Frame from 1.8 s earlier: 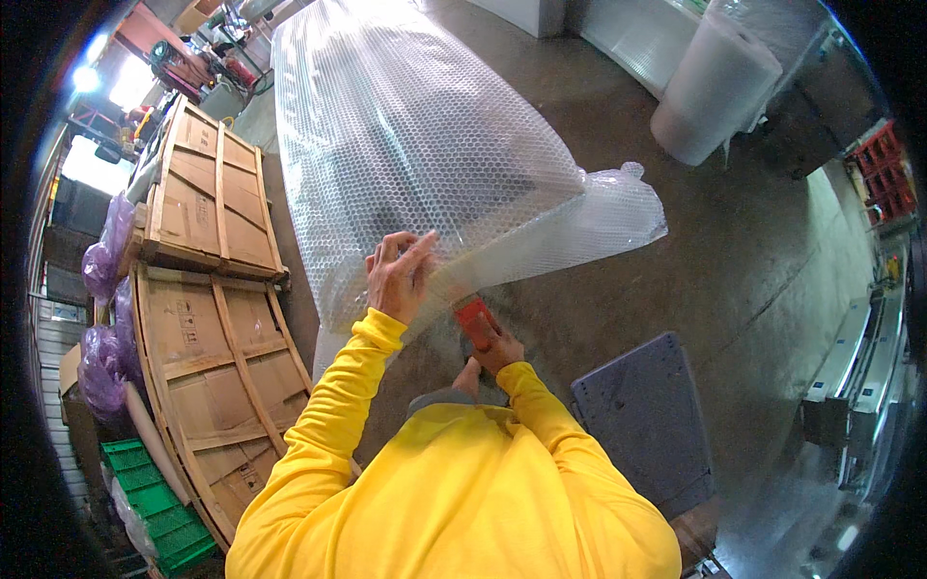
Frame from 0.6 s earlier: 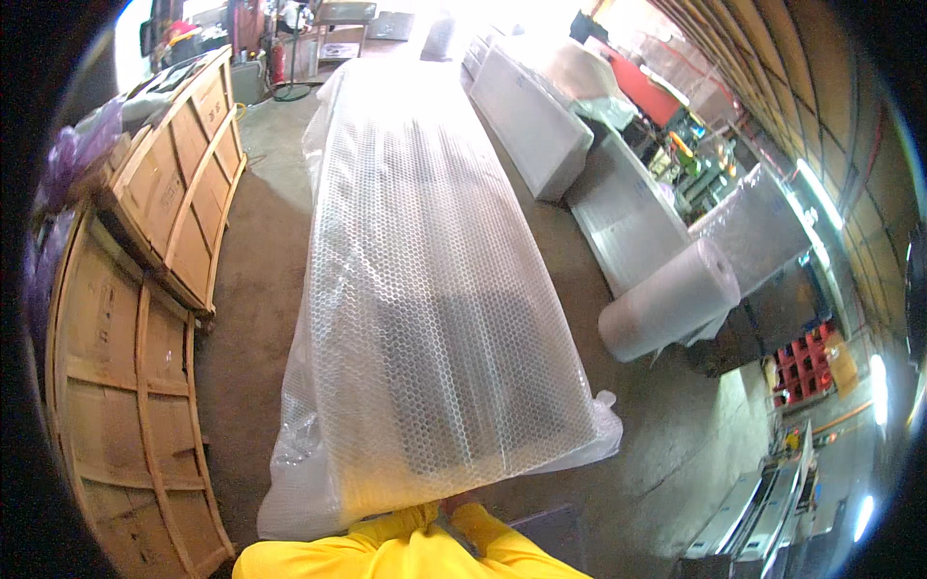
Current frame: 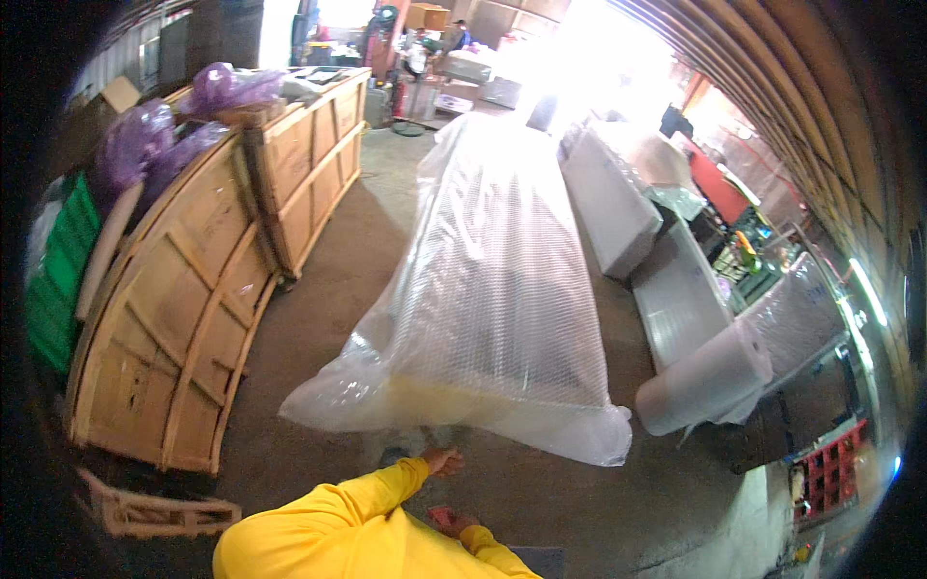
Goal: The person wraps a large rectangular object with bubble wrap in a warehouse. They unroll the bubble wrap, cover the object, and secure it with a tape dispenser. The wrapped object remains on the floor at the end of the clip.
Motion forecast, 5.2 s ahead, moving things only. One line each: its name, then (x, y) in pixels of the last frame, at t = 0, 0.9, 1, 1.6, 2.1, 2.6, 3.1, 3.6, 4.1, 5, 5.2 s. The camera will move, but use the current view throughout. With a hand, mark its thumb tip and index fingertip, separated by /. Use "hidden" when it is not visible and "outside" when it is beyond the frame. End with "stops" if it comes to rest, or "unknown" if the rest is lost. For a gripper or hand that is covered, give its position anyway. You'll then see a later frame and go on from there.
red tape dispenser: (443, 517) (307, 453) (278, 436) (277, 285) (313, 179) (463, 118) (498, 133) (491, 126) stops
left hand: (451, 446)/(459, 460) (260, 492)/(263, 497) (239, 473)/(244, 479) (242, 413)/(245, 420) (247, 311)/(246, 317) (310, 195)/(308, 200) (341, 177)/(341, 182) (398, 143)/(396, 147) (413, 150)/(411, 153) (446, 149)/(445, 153) (447, 147)/(446, 150)
right hand: (437, 528)/(440, 515) (322, 483)/(317, 446) (294, 466)/(288, 428) (272, 307)/(290, 286) (311, 199)/(324, 179) (462, 128)/(473, 116) (494, 139)/(503, 133) (392, 186)/(390, 191) (429, 166)/(427, 171) (426, 158)/(422, 163) (422, 155)/(417, 160)

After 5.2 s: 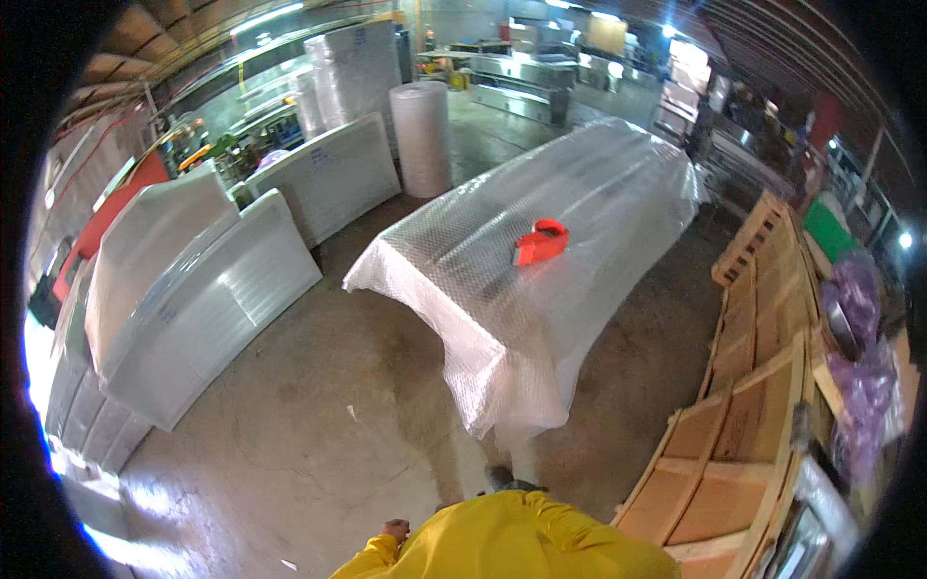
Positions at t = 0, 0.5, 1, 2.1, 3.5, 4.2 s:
small knife: hidden hidden (535, 495) (574, 472) (517, 362) hidden
left hand: (408, 522)/(408, 524) (401, 513)/(403, 513) (472, 497)/(480, 491) (563, 464)/(563, 459) (482, 455)/(480, 456) (486, 454)/(484, 455)
right hand: (515, 483)/(522, 482) (525, 498)/(532, 498) (553, 494)/(544, 486) (577, 474)/(575, 486) (528, 374)/(537, 374) (518, 369)/(526, 372)

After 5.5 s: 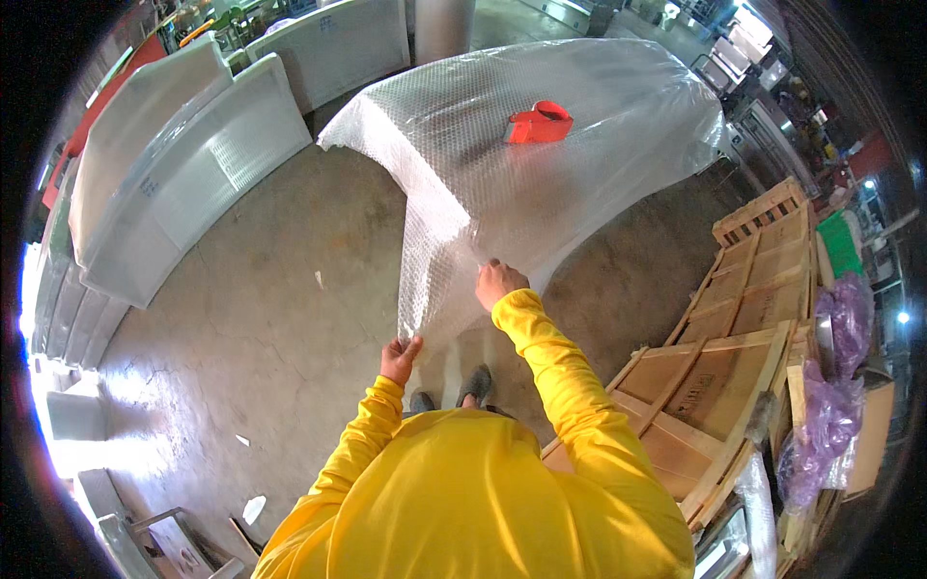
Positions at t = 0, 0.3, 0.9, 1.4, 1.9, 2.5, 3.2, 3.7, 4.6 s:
small knife: (477, 256) (533, 386) (470, 240) (470, 240) (516, 325) (496, 296) (469, 256) (472, 240) (532, 369)
left hand: (420, 339)/(421, 336) (388, 313)/(388, 310) (401, 329)/(405, 330) (400, 331)/(404, 331) (378, 313)/(381, 317) (376, 312)/(382, 316) (371, 305)/(378, 309) (386, 326)/(391, 331) (448, 369)/(451, 364)
right hand: (487, 269)/(496, 272) (533, 364)/(538, 359) (476, 263)/(486, 261) (477, 257)/(481, 261) (515, 339)/(521, 340) (510, 345)/(514, 334) (473, 271)/(483, 269) (471, 255)/(481, 255) (528, 383)/(530, 384)

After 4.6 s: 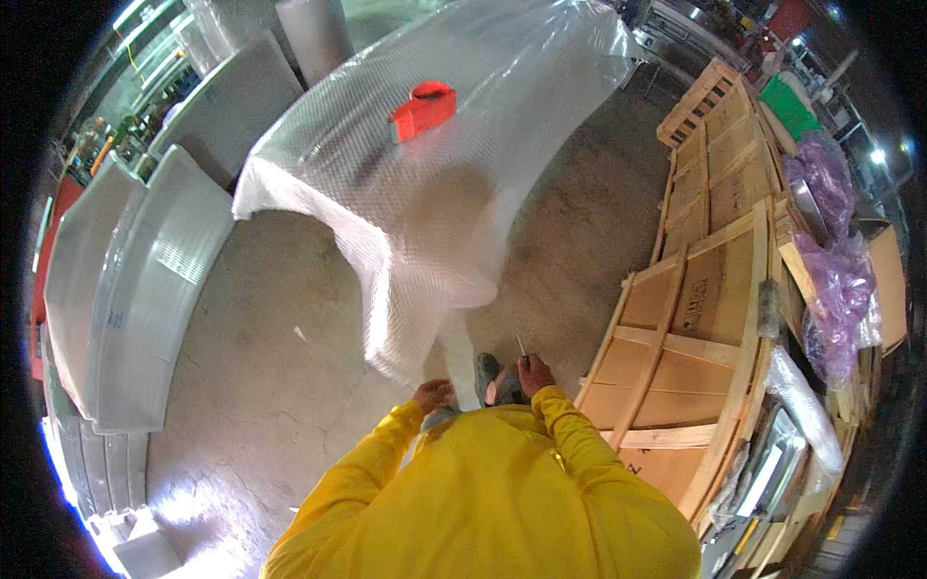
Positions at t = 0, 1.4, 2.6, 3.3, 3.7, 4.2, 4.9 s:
large bubble wrap sheet: (435, 156) (447, 187) (464, 156) (457, 173) (458, 185) (438, 157) (440, 162)
small knife: (521, 349) (538, 305) hidden hidden hidden hidden (481, 316)
left hand: (442, 380)/(444, 373) (439, 370)/(430, 369) (492, 366)/(489, 386) (484, 367)/(479, 388) (484, 367)/(478, 388) (490, 357)/(481, 374) (464, 379)/(456, 396)
right hand: (523, 364)/(526, 363) (540, 312)/(544, 316) (444, 295)/(446, 296) (452, 303)/(456, 304) (537, 348)/(541, 348) (578, 352)/(579, 347) (496, 317)/(502, 321)

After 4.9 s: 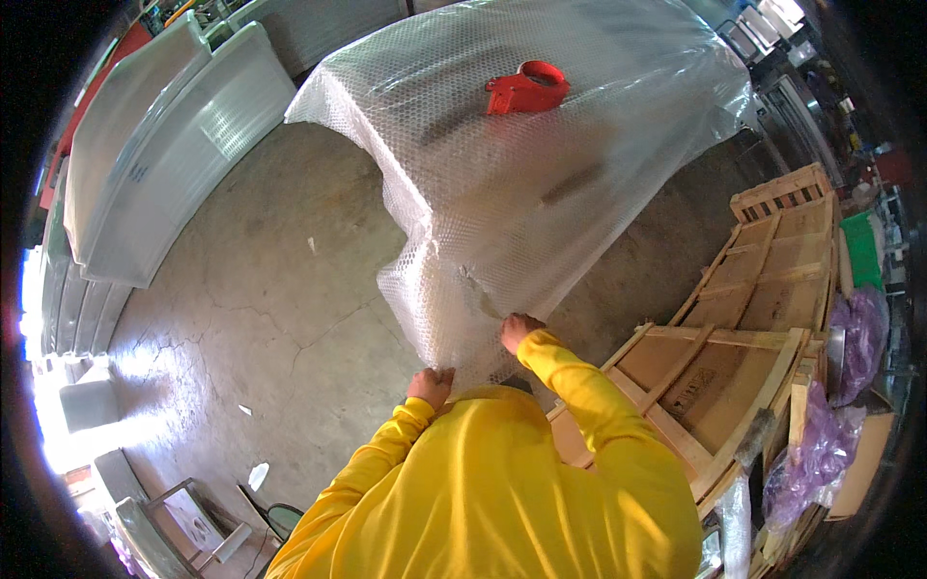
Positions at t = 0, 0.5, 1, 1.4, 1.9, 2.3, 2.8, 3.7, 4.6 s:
large bubble wrap sheet: (521, 152) (519, 141) (488, 113) (488, 113) (488, 113) (488, 113) (655, 73) (679, 69) (697, 37)
small knife: (494, 314) (557, 324) (606, 331) (651, 298) (726, 255) (746, 225) (771, 176) (743, 120) (757, 115)
left hand: (452, 370)/(438, 381) (417, 358)/(409, 364) (431, 386)/(419, 383) (549, 278)/(544, 278) (604, 228)/(600, 232) (689, 165)/(687, 170) (733, 135)/(727, 143) (741, 136)/(737, 143) (741, 106)/(733, 102)
right hand: (508, 323)/(512, 327) (592, 427)/(597, 424) (607, 339)/(605, 346) (651, 296)/(648, 302) (721, 253)/(715, 257) (744, 217)/(740, 224) (769, 174)/(768, 179) (740, 118)/(740, 121) (753, 114)/(751, 117)

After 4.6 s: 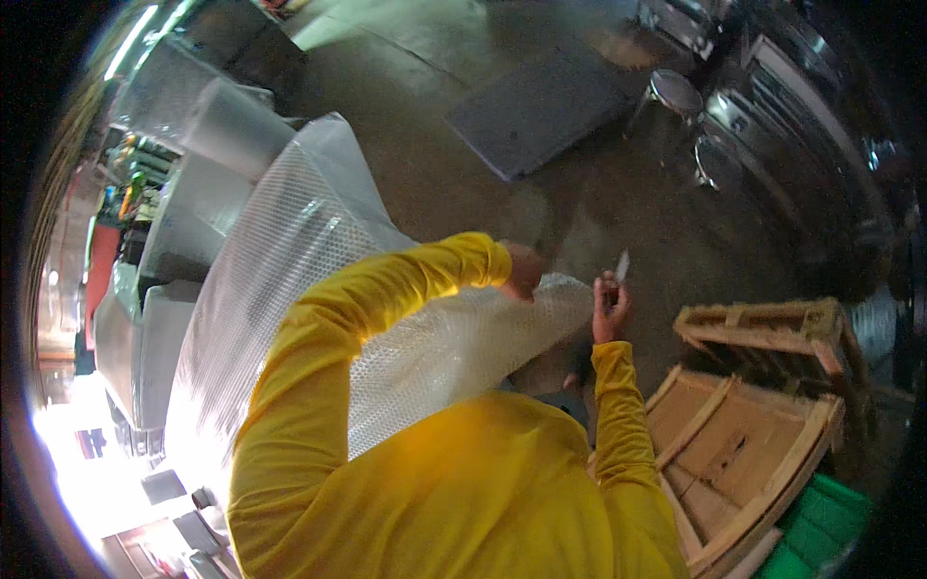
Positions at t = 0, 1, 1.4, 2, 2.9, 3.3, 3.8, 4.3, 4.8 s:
large bubble wrap sheet: (297, 275) (349, 343) (351, 336) (356, 342) (357, 334) (357, 332) (364, 326) (367, 318) (369, 328)
small knife: (618, 274) (509, 312) (461, 328) hidden hidden (446, 323) (477, 348) (505, 370) (528, 389)
left hand: (528, 304)/(519, 285) (541, 306)/(537, 288) (534, 299)/(526, 282) (539, 295)/(530, 281) (534, 295)/(525, 282) (537, 295)/(527, 280) (540, 277)/(526, 270) (547, 245)/(531, 236) (544, 245)/(536, 236)
right hand: (594, 288)/(599, 286) (435, 320)/(443, 322) (473, 353)/(478, 352) (498, 378)/(507, 373) (546, 424)/(561, 408) (456, 344)/(468, 345) (537, 417)/(544, 413) (493, 369)/(501, 365) (507, 392)/(524, 380)

